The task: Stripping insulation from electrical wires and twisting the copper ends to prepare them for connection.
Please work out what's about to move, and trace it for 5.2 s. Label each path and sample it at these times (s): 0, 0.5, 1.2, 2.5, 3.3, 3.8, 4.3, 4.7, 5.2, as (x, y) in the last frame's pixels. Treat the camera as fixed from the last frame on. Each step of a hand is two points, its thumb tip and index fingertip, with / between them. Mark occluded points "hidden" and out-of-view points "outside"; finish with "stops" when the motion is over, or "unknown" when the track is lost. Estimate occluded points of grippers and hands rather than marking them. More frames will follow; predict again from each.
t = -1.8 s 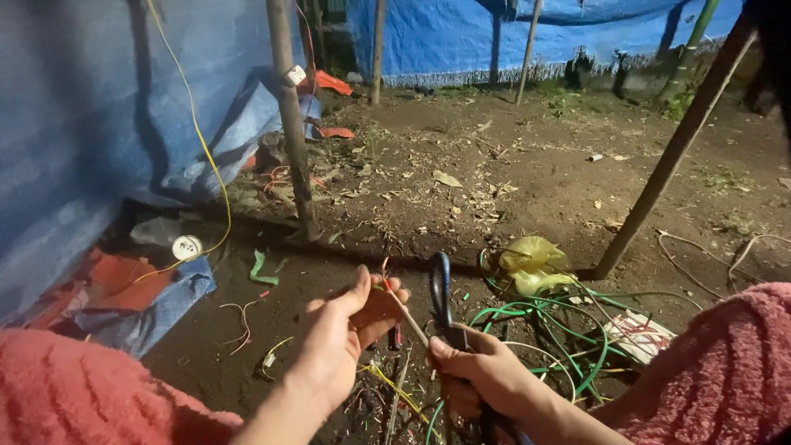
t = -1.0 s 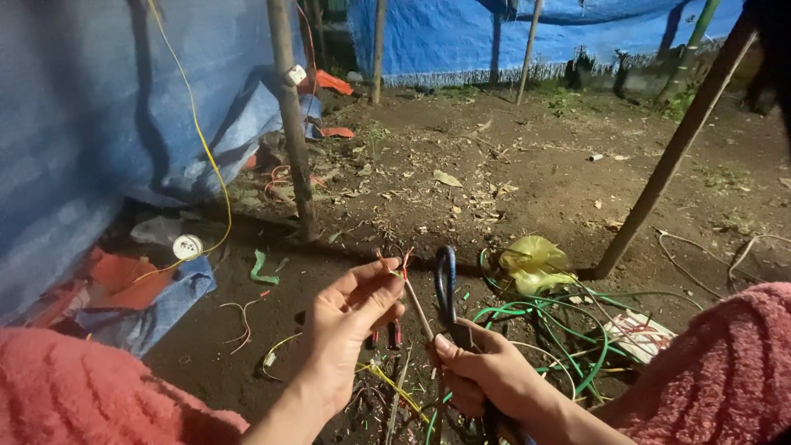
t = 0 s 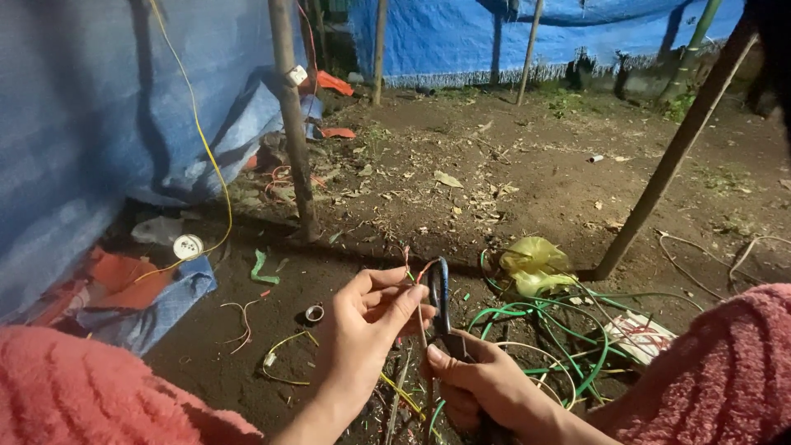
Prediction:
large dark-handled scissors: (452, 346) (503, 320) (494, 325) (486, 324) (485, 331) (479, 335) (480, 336) (478, 337) (490, 327)
grey sheathed electrical cable: (421, 329) (403, 383) (429, 337) (426, 334) (425, 339) (425, 343) (432, 345) stops
left hand: (419, 295)/(411, 280) (432, 333)/(430, 314) (444, 335)/(434, 322) (431, 334)/(422, 324) (435, 344)/(422, 332) (444, 350)/(431, 337) (444, 354)/(434, 343) (449, 355)/(438, 342) (422, 362)/(416, 372)
right hand: (432, 352)/(433, 370) (467, 315)/(485, 329) (470, 325)/(469, 334) (459, 341)/(468, 334) (467, 333)/(462, 355) (465, 339)/(473, 358) (466, 349)/(487, 360) (468, 351)/(493, 363) (454, 347)/(474, 290)

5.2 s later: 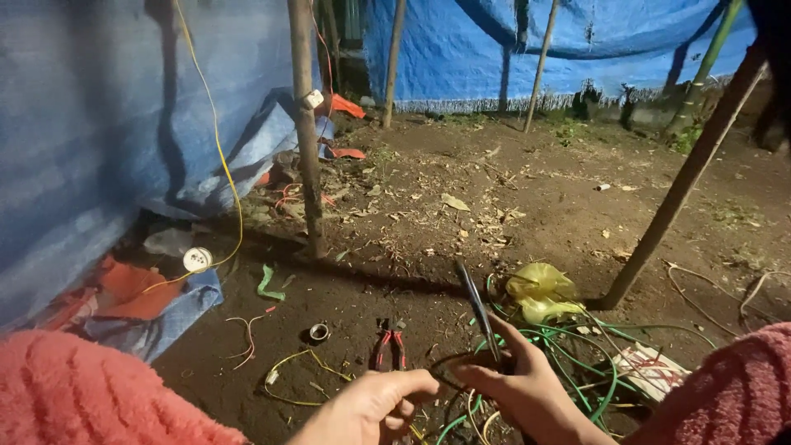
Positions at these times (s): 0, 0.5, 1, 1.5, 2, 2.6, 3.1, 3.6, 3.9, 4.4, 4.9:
large dark-handled scissors: (498, 354) (486, 351) (490, 353) (489, 367) (490, 357) (488, 359) (488, 361) (477, 349) (483, 350) (507, 399) (501, 362)
grey sheathed electrical cable: (445, 373) (449, 362) (453, 360) (461, 367) (460, 378) (455, 387) (451, 382) (440, 373) (449, 384) (470, 399) (461, 385)
left hand: (429, 387)/(423, 397) (430, 379)/(416, 386) (432, 381)/(437, 376) (459, 374)/(451, 363) (441, 377)/(441, 381) (446, 384)/(448, 384) (443, 387)/(442, 391) (410, 384)/(418, 396) (416, 401)/(423, 391) (455, 394)/(459, 396) (445, 376)/(444, 383)
right hand: (462, 374)/(482, 315) (447, 381)/(466, 294) (458, 374)/(475, 300) (471, 378)/(461, 382) (472, 374)/(482, 339) (465, 387)/(468, 372) (466, 382)/(489, 350) (453, 385)/(462, 296) (457, 384)/(464, 303) (506, 411)/(497, 411) (476, 380)/(493, 390)

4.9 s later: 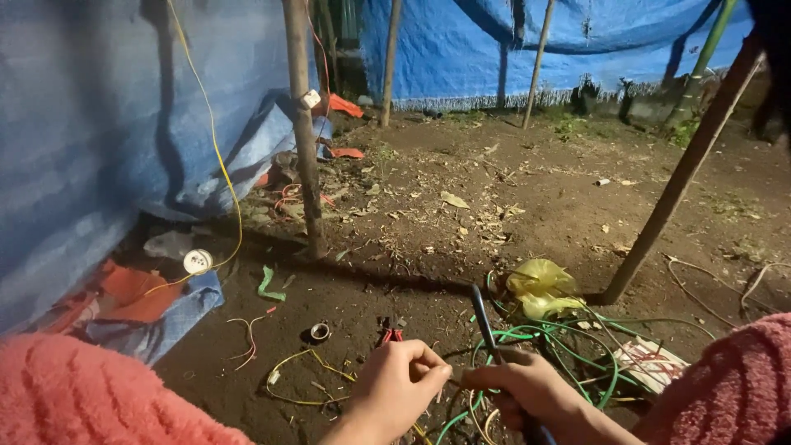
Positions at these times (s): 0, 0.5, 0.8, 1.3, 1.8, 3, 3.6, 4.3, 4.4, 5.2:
large dark-handled scissors: (497, 358) (492, 346) (485, 352) (495, 356) (484, 364) (480, 369) (483, 352) (529, 345) (529, 338) (481, 357)
grey sheathed electrical cable: (457, 382) (446, 368) (461, 383) (461, 388) (427, 376) (440, 354) (454, 324) (319, 309) (264, 264) (229, 410)
left hand: (441, 373)/(440, 380) (435, 372)/(429, 385) (435, 387)/(444, 386) (444, 365)/(442, 368) (411, 331)/(418, 319) (400, 313)/(418, 312) (375, 305)/(409, 305) (295, 231)/(310, 236) (166, 164)/(177, 163) (217, 371)/(219, 379)
right hand: (472, 376)/(490, 386) (462, 368)/(476, 302) (467, 375)/(472, 319) (476, 358)/(479, 378) (469, 373)/(448, 399) (455, 371)/(466, 409) (469, 344)/(461, 374) (514, 309)/(494, 315) (510, 312)/(498, 315) (446, 347)/(470, 371)

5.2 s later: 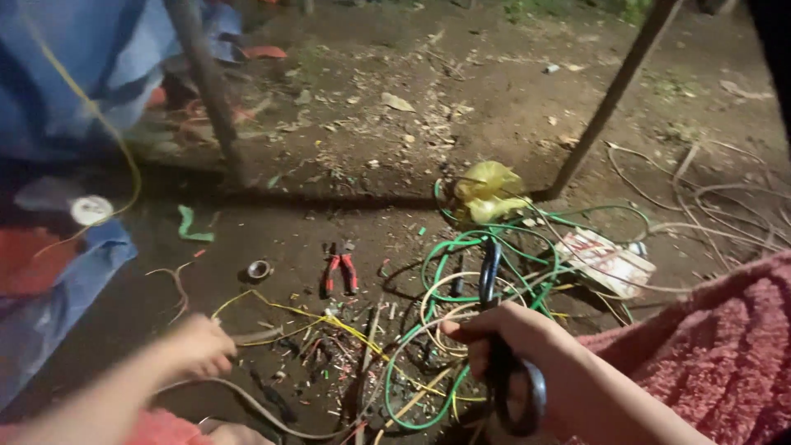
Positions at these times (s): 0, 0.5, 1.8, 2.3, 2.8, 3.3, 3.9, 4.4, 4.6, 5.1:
large dark-handled scissors: (498, 340) (452, 353) (508, 296) (495, 316) (506, 325) (521, 344) (464, 335) (429, 321) (416, 309) (469, 312)
grey sheathed electrical cable: (241, 389) (324, 346) (473, 318) (433, 279) (366, 287) (410, 300) (378, 374) (350, 393) (345, 390) (390, 395)
left hand: (229, 351)/(231, 359) (338, 353)/(341, 368) (432, 237)/(460, 252) (375, 191)/(388, 185) (363, 283)/(386, 257) (406, 312)/(427, 271) (398, 318)/(402, 318) (332, 311)/(331, 314) (318, 315)/(323, 316) (410, 316)/(413, 319)
right hand: (462, 329)/(487, 353) (422, 360)/(403, 373) (470, 305)/(478, 306) (465, 345)/(469, 321) (489, 336)/(471, 336) (516, 298)/(476, 315) (485, 366)/(467, 300) (489, 348)/(495, 342) (470, 350)/(481, 340) (474, 336)/(443, 364)

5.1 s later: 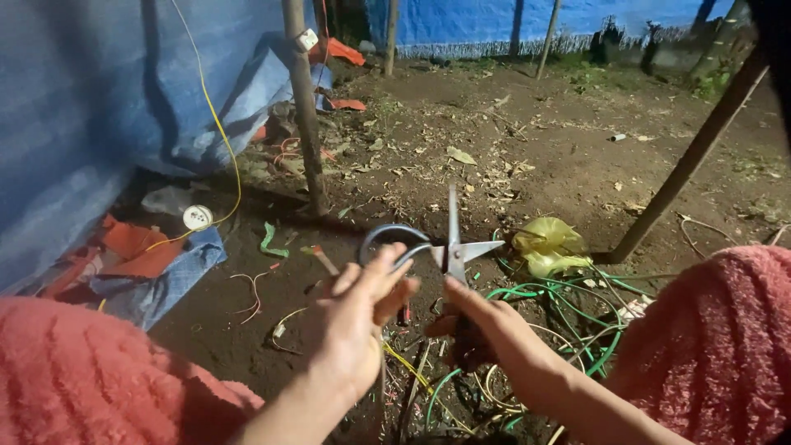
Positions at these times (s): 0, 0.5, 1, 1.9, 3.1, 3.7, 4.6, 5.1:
large dark-handled scissors: (454, 257) (515, 258) (487, 256) (517, 256) (421, 307) (430, 302) (436, 303) (429, 312)
grey sheathed electrical cable: (371, 340) (398, 291) (364, 345) (417, 310) (311, 355) (316, 368) (299, 375) (289, 385)
left hand: (391, 260)/(395, 265) (436, 280)/(434, 274) (385, 266)/(410, 260) (433, 296)/(438, 300) (354, 249)/(351, 256) (369, 256)/(368, 255) (354, 242)/(354, 236) (348, 248)/(355, 243)
right hand: (458, 281)/(428, 313) (485, 268)/(465, 283) (464, 303)/(456, 296) (472, 295)/(492, 298) (433, 320)/(419, 374) (446, 305)/(427, 389) (441, 321)/(423, 349) (424, 341)/(437, 365)

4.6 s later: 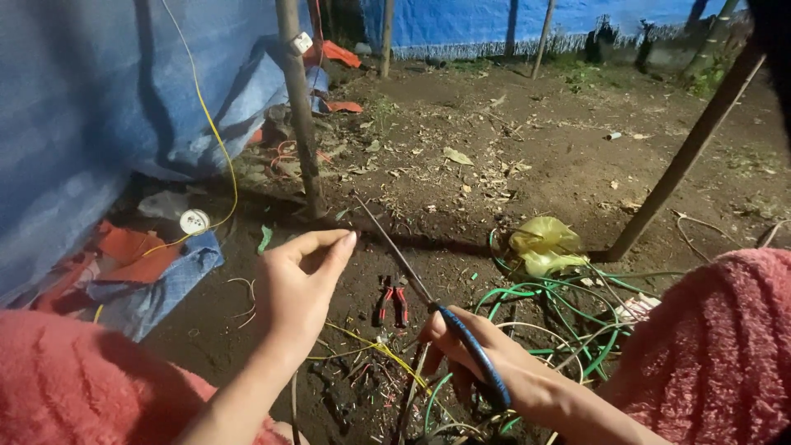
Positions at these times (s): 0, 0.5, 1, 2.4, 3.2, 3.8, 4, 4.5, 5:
large dark-handled scissors: (431, 304) (425, 313) (427, 315) (429, 313) (451, 281) (454, 401) (461, 397) (456, 378) hidden
grey sheathed electrical cable: (295, 377) (285, 387) (290, 377) (302, 371) (315, 345) (331, 323) (330, 334) (346, 347) (397, 306)
left hand: (349, 244)/(349, 238) (344, 250)/(350, 245) (361, 270)/(365, 280) (368, 272)/(376, 278) (364, 258)/(375, 254) (328, 261)/(327, 246) (330, 277)/(332, 270) (354, 298)/(358, 293) (422, 294)/(426, 278)
right hand: (436, 321)/(419, 350) (419, 342)/(434, 365) (427, 331)/(454, 372) (426, 323)/(438, 361) (454, 289)/(457, 343) (454, 372)/(440, 372) (454, 430)/(447, 434) (431, 373)/(470, 396) (412, 312)/(394, 322)

